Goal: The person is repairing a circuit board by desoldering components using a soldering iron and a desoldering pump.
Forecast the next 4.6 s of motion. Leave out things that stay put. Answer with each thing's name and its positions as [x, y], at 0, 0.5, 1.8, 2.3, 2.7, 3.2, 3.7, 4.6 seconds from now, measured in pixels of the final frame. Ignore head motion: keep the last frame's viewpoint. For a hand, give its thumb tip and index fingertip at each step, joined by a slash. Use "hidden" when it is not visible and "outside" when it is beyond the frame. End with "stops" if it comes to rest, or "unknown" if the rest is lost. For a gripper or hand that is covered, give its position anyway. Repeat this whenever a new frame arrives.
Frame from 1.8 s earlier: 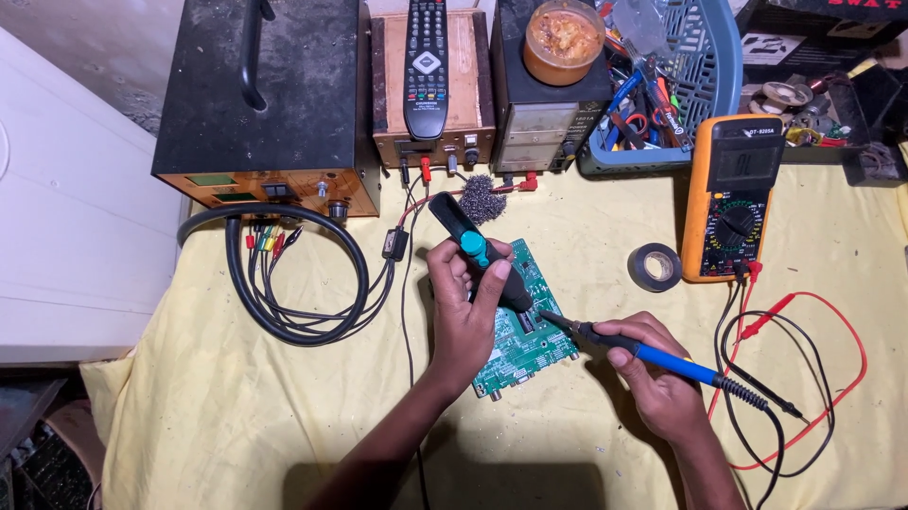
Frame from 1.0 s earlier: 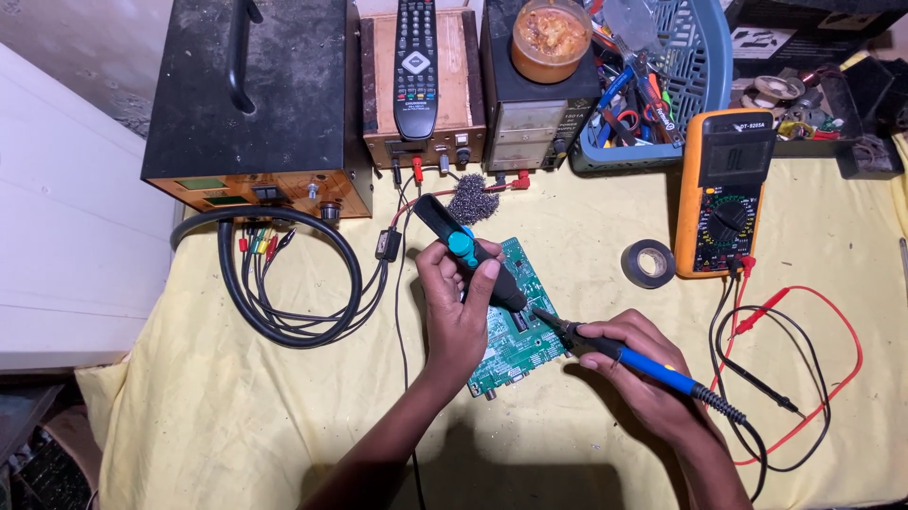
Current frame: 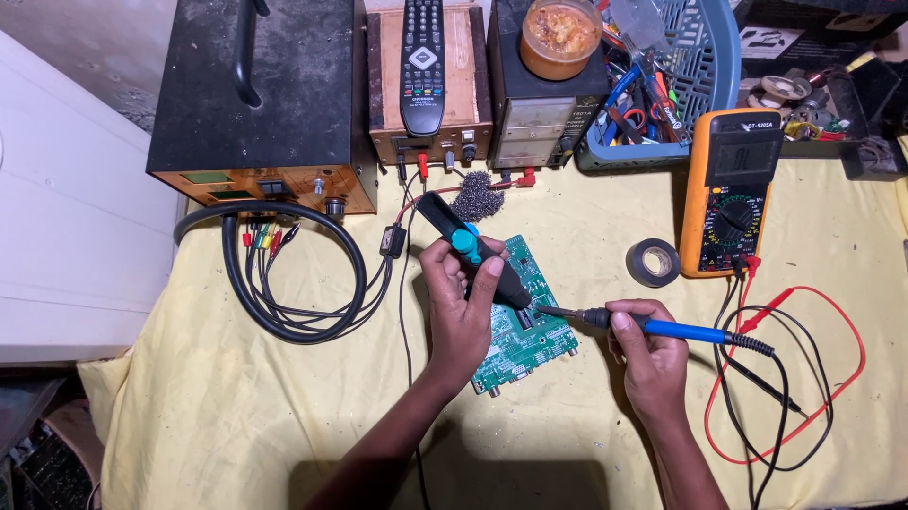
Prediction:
blue-handled soldering iron: [655, 327] [655, 335] [653, 347] [653, 345] [654, 344] [653, 344] [653, 343] [653, 334]
right hand: [618, 314]/[608, 309] [615, 324]/[608, 316] [611, 336]/[600, 324] [612, 333]/[600, 323] [613, 333]/[601, 323] [613, 332]/[601, 322] [614, 332]/[602, 322] [603, 321]/[596, 315]

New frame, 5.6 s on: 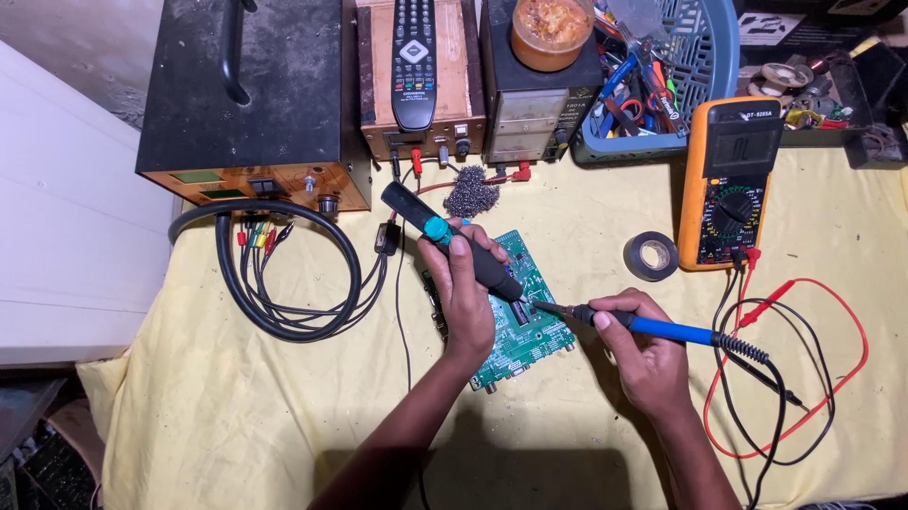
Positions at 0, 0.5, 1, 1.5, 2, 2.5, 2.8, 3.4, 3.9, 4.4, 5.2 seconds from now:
black and teal desoldering pump: [454, 242] [460, 246] [476, 252] [519, 251] [390, 296] [397, 303] [462, 264] [467, 263] [467, 262] [467, 260] [457, 260]
blue-handled soldering iron: [650, 327] [650, 328] [649, 328] [689, 329] [717, 332] [679, 331] [658, 323] [650, 319] [647, 324] [640, 316] [641, 314]
left hand: [456, 240]/[460, 231] [465, 243]/[469, 228] [490, 255]/[490, 237] [536, 271]/[535, 257] [319, 297]/[415, 315] [389, 297]/[415, 275] [485, 258]/[465, 232] [488, 259]/[471, 233] [490, 259]/[472, 234] [491, 258]/[475, 233] [480, 256]/[464, 237]
right hand: [600, 315]/[591, 311] [600, 312]/[592, 303] [600, 313]/[592, 302] [660, 315]/[651, 304] [698, 320]/[689, 307] [646, 320]/[632, 310] [622, 314]/[610, 305] [610, 308]/[598, 300] [595, 310]/[587, 304] [586, 310]/[577, 303] [586, 311]/[575, 305]

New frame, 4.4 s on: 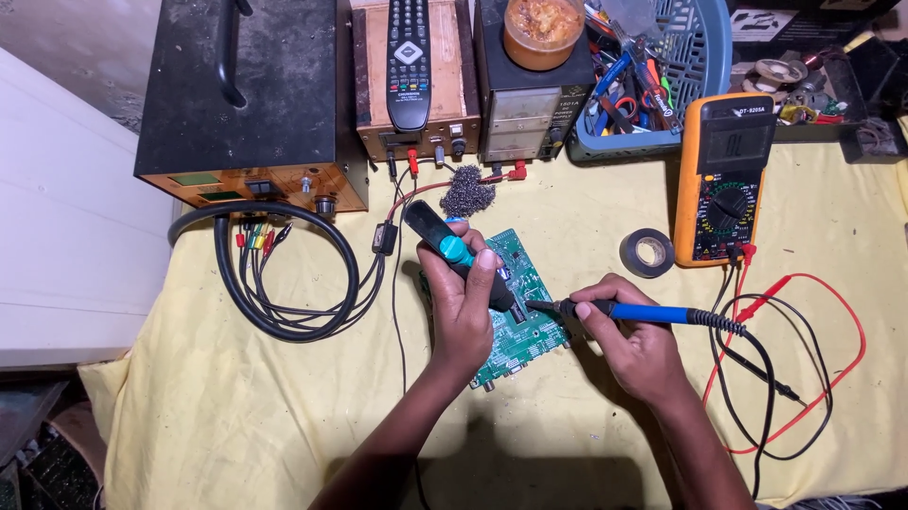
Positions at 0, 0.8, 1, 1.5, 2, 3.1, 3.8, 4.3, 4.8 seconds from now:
black and teal desoldering pump: [461, 258] [451, 257] [452, 259] [454, 258] [480, 268] [426, 286] [413, 312] [450, 255] [457, 260]
blue-handled soldering iron: [634, 312] [635, 310] [635, 310] [637, 310] [646, 306] [710, 320] [701, 321] [675, 319] [639, 317]
left hand: [485, 255]/[468, 231] [473, 254]/[458, 234] [470, 255]/[457, 236] [469, 254]/[457, 235] [502, 268]/[494, 253] [435, 270]/[430, 249] [401, 295]/[432, 297] [473, 246]/[457, 228] [480, 252]/[468, 237]
right hand: [580, 306]/[571, 299] [581, 307]/[569, 301] [582, 306]/[570, 300] [584, 307]/[572, 299] [593, 303]/[584, 295] [693, 312]/[681, 303] [684, 314]/[672, 304] [648, 313]/[640, 296] [599, 303]/[596, 291]

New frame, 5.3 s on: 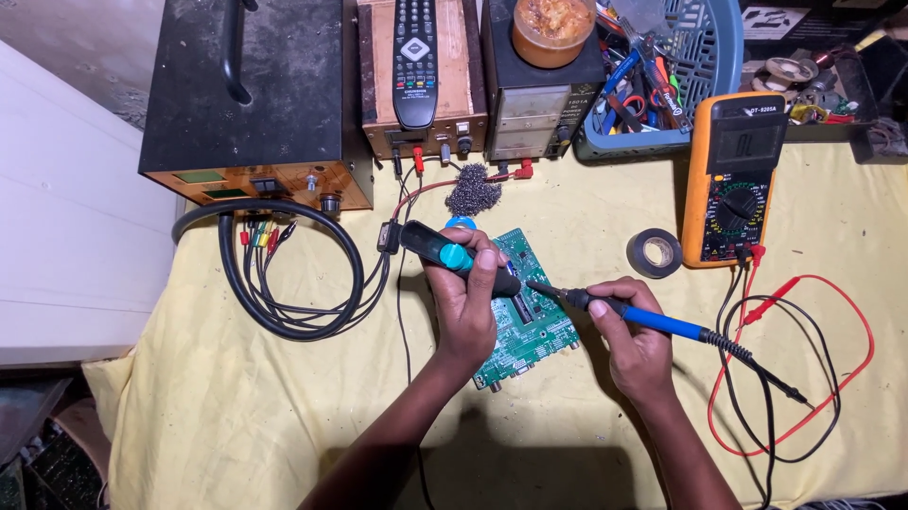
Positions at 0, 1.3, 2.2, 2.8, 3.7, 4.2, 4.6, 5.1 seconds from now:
black and teal desoldering pump: [461, 261] [457, 257] [447, 255] [440, 254] stops
blue-handled soldering iron: [638, 316] [634, 247] [628, 271] [639, 308] [616, 285] [630, 297] [628, 321] [639, 316]
left hand: [485, 254]/[474, 239] [481, 250]/[468, 235] [465, 247]/[452, 226] [458, 244]/[446, 230] stops
right hand: [594, 299]/[590, 287] [591, 251]/[586, 256] [567, 275]/[564, 268] [599, 291]/[595, 285] [565, 288]/[558, 282] [580, 288]/[571, 276] [576, 308]/[574, 293] [599, 304]/[596, 288]

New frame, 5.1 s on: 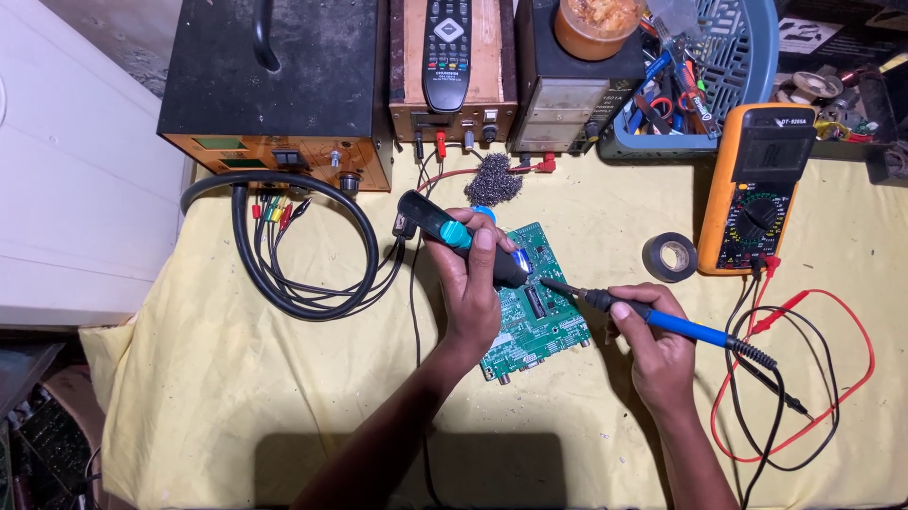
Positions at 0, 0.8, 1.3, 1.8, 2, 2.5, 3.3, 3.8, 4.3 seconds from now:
blue-handled soldering iron: [657, 319] [654, 320] [678, 326] [669, 325] [669, 327] [662, 331] [661, 321] [666, 301] [664, 311]
right hand: [618, 304]/[614, 289] [613, 305]/[611, 290] [642, 308]/[636, 301] [630, 310]/[623, 301] [629, 311]/[622, 303] [613, 309]/[611, 300] [607, 306]/[602, 297] [615, 294]/[604, 286] [611, 301]/[602, 290]

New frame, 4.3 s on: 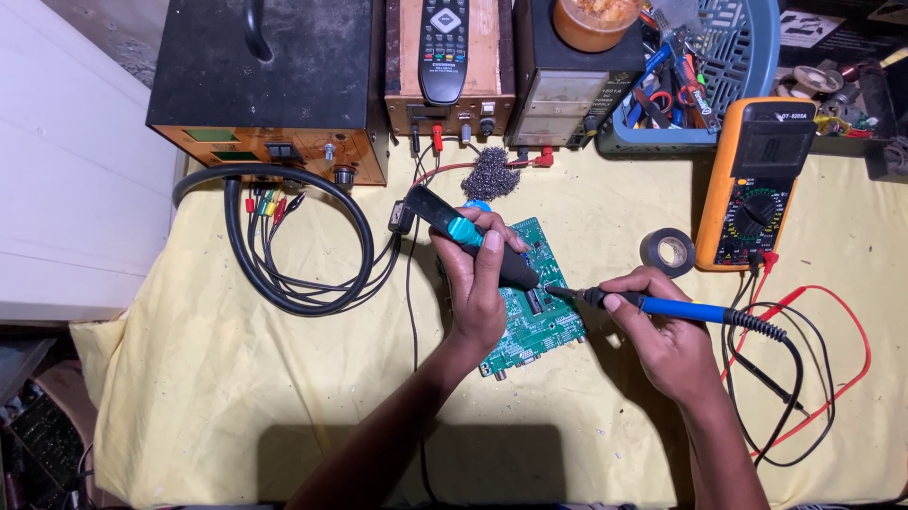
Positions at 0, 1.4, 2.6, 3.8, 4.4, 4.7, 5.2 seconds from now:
black and teal desoldering pump: [472, 239] [461, 304] [481, 257] [477, 254] stops
blue-handled soldering iron: [663, 307] [742, 336] [663, 333] [653, 293] [667, 306] [664, 315] [660, 327]
left hand: [492, 236]/[482, 215] [423, 277]/[477, 332] [506, 259]/[499, 240] [504, 256]/[497, 237] [497, 248]/[481, 227] stops
right hand: [609, 297]/[600, 286] [715, 325]/[707, 311] [613, 313]/[610, 302] [590, 292]/[582, 287] [615, 295]/[606, 288] [611, 301]/[605, 291] [607, 308]/[602, 299]

